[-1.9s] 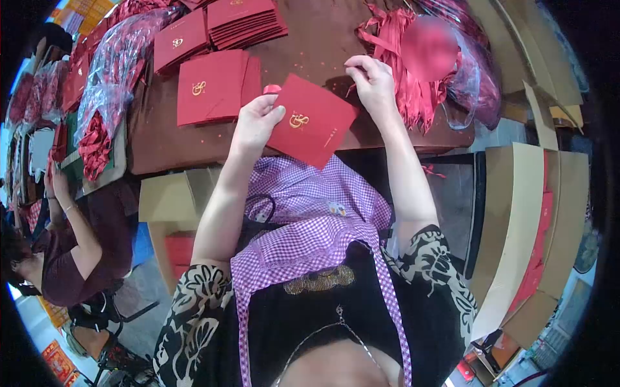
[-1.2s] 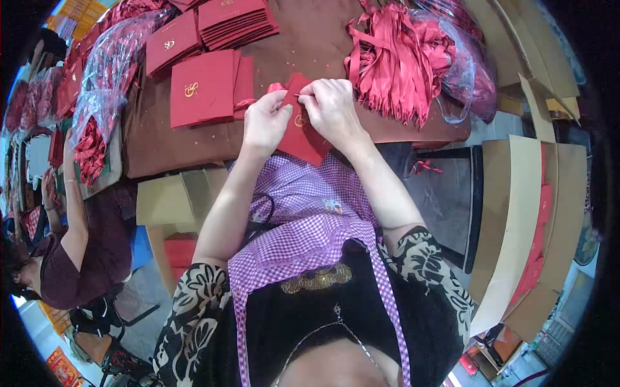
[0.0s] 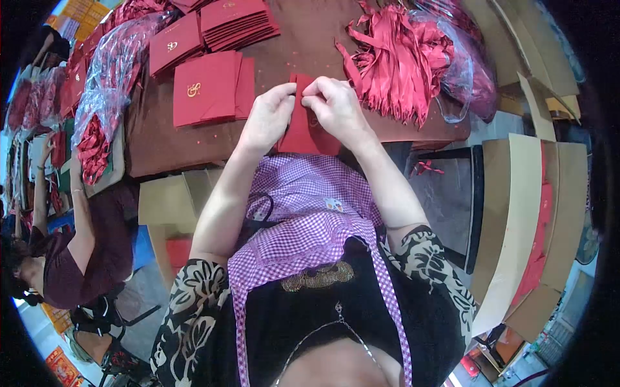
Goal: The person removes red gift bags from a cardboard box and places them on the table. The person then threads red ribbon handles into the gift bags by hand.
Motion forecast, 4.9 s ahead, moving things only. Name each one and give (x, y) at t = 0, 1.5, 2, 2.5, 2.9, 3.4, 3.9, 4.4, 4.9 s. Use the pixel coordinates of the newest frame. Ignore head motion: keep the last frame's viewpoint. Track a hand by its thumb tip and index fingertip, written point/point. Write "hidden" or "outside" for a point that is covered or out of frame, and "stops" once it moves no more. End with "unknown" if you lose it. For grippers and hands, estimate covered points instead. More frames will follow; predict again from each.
red gift bag with gold logo: (308, 121) (314, 138) (315, 131) (312, 122) (314, 121) (312, 105) (310, 100) stops
red ribbon handle: (349, 68) (329, 111) (332, 117) (338, 96) (335, 90) (314, 81) stops
left hand: (293, 98)/(298, 89) (262, 95)/(260, 84) (281, 125)/(277, 120) (277, 115)/(274, 112) (279, 111)/(278, 110) (279, 113)/(287, 106) (280, 112)/(285, 104) (282, 113)/(284, 105) (286, 116)/(289, 108)
right hand: (308, 98)/(312, 93) (323, 99)/(322, 95) (378, 107)/(371, 99) (389, 113)/(388, 105) (389, 114)/(385, 98) (314, 122)/(312, 113) (301, 118)/(300, 114) (301, 118)/(303, 115) (304, 122)/(306, 118)

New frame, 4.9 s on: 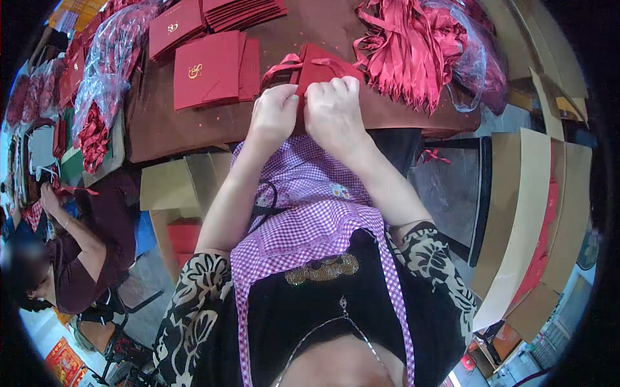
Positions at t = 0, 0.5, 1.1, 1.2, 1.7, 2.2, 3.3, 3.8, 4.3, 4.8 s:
red gift bag with gold logo: (322, 77) (326, 73) (328, 74) (328, 75) (329, 129) (343, 138) (307, 98) outside outside outside
red ribbon handle: (324, 62) (327, 59) (330, 64) (332, 64) (328, 126) (325, 96) (304, 62) outside outside outside
left hand: (293, 96)/(296, 89) (298, 96)/(300, 85) (297, 99)/(303, 88) (299, 99)/(304, 92) (294, 104)/(296, 104) (266, 88)/(271, 86) (277, 78)/(297, 78) (332, 160)/(326, 160) (314, 137)/(319, 136) (324, 131)/(327, 133)
right hand: (312, 103)/(314, 99) (314, 97)/(319, 90) (320, 101)/(322, 99) (322, 101)/(324, 99) (333, 115)/(331, 114) (354, 110)/(351, 107) (330, 142)/(309, 105) outside outside (304, 157)/(297, 156)

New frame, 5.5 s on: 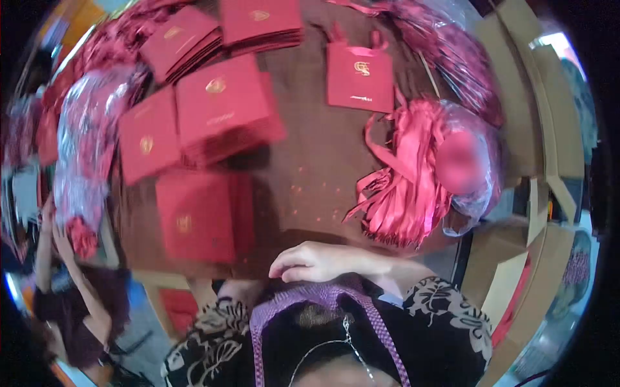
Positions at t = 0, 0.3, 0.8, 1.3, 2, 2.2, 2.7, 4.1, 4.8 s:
red gift bag with gold logo: (196, 217) (196, 217) (196, 217) (196, 205) (215, 226) (259, 242) (312, 242) (315, 258) (322, 261)
red ribbon handle: hidden hidden hidden (374, 214) (385, 198) (391, 230) (369, 231) (361, 218) (331, 260)
left hand: (269, 295)/(271, 293) (318, 269)/(318, 269) (300, 315)/(304, 305) (164, 201)/(152, 194) (181, 214)/(171, 215) (225, 231)/(213, 226) (297, 228)/(290, 216) (303, 242)/(307, 227) (304, 253)/(312, 241)
right hand: (286, 278)/(274, 274) (305, 298)/(292, 295) (332, 295)/(320, 291) (380, 212)/(380, 201) (355, 224)/(357, 221) (352, 253)/(355, 250) (333, 255)/(337, 251) (322, 250)/(327, 251) (329, 244)/(327, 232)

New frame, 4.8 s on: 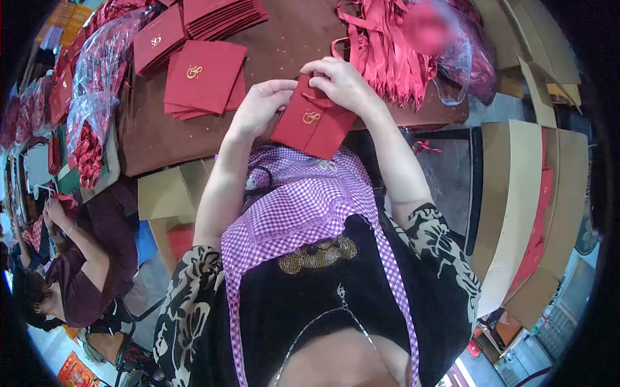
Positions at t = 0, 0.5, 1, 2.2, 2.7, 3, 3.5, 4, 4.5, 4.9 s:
red gift bag with gold logo: (315, 118) (325, 127) (327, 124) (314, 102) (313, 88) (313, 87) (313, 84) (316, 83) (318, 84) (315, 123)
red ribbon handle: (320, 101) (323, 113) (300, 95) (303, 66) (301, 71) (301, 71) (303, 69) (307, 69) (313, 70) (307, 121)
left hand: (291, 94)/(299, 86) (301, 108)/(306, 105) (263, 92)/(269, 94) (279, 102)/(278, 101) (275, 97)/(282, 90) (276, 99)/(282, 90) (278, 103)/(278, 91) (279, 104)/(281, 94) (285, 108)/(289, 103) (288, 110)/(289, 108)
right hand: (313, 79)/(309, 68) (310, 90)/(307, 88) (325, 83)/(321, 83) (326, 28)/(320, 24) (297, 104)/(302, 100) (293, 105)/(299, 101) (292, 106)/(298, 103) (294, 107)/(300, 105) (301, 110)/(307, 107) (309, 105)/(304, 99)

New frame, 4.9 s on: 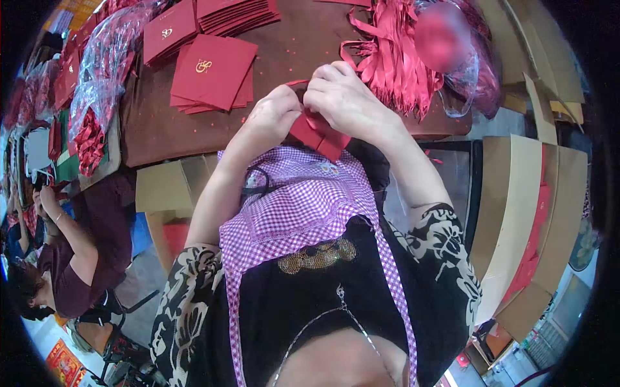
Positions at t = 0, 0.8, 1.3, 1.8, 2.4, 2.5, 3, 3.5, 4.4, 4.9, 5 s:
red gift bag with gold logo: (322, 126) (328, 125) (330, 137) (331, 140) (307, 91) (310, 90) (310, 103) (309, 112) stops
red ribbon handle: (315, 124) (327, 114) (333, 128) (323, 106) (300, 61) (302, 56) (252, 69) (258, 85) (253, 88) stops
left hand: (297, 111)/(298, 109) (300, 117)/(311, 114) (302, 126)/(307, 119) (306, 128)/(313, 122) (276, 91)/(286, 90) (286, 90)/(297, 89) (281, 85)/(272, 71) (282, 97)/(274, 97) (277, 98)/(274, 98) (279, 100)/(280, 94) (280, 100)/(281, 95)
right hand: (318, 108)/(313, 101) (323, 84)/(320, 74) (334, 73)/(340, 76) (319, 70)/(326, 72) (306, 157)/(296, 106) (304, 156)/(299, 105) (338, 107)/(334, 77) (339, 102)/(335, 86) (411, 88)/(411, 81) (378, 82)/(378, 77) (380, 80)/(380, 75)

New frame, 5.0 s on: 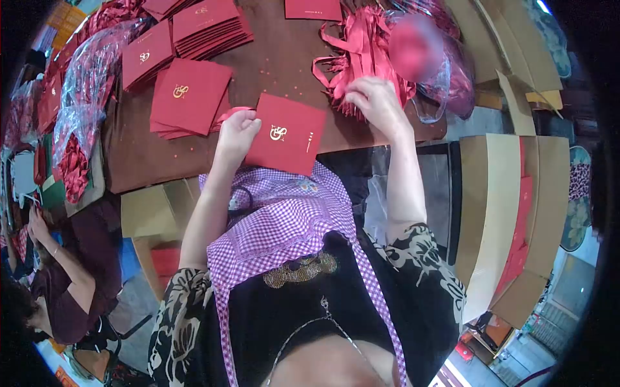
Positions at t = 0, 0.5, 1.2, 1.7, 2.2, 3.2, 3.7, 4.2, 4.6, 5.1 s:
red gift bag with gold logo: (286, 134) (285, 134) (280, 137) (278, 138) (278, 138) (283, 139) (290, 144) (298, 151) (298, 152) (307, 146)
red ribbon handle: (232, 112) (233, 113) (230, 114) (231, 113) (233, 113) (238, 113) (240, 115) (249, 123) (250, 121) (270, 112)
red ribbon handle: hidden (329, 69) (321, 78) (330, 109) (328, 109) (332, 112) (288, 124) (294, 131) (291, 135) (261, 122)
left hand: (256, 121)/(257, 116) (257, 121)/(256, 115) (258, 123)/(259, 115) (259, 122)/(260, 113) (260, 122)/(258, 112) (264, 119)/(267, 109) (266, 119)/(264, 120) (276, 136)/(281, 134) (268, 128)/(266, 133) (220, 127)/(226, 131)
right hand: (352, 95)/(352, 90) (314, 30)/(321, 29) (284, 109)/(288, 102) (273, 114)/(277, 111) (272, 114)/(278, 113) (278, 117)/(283, 115) (283, 114)/(271, 107) (288, 125)/(282, 120) (289, 130)/(286, 125) (306, 116)/(303, 113)

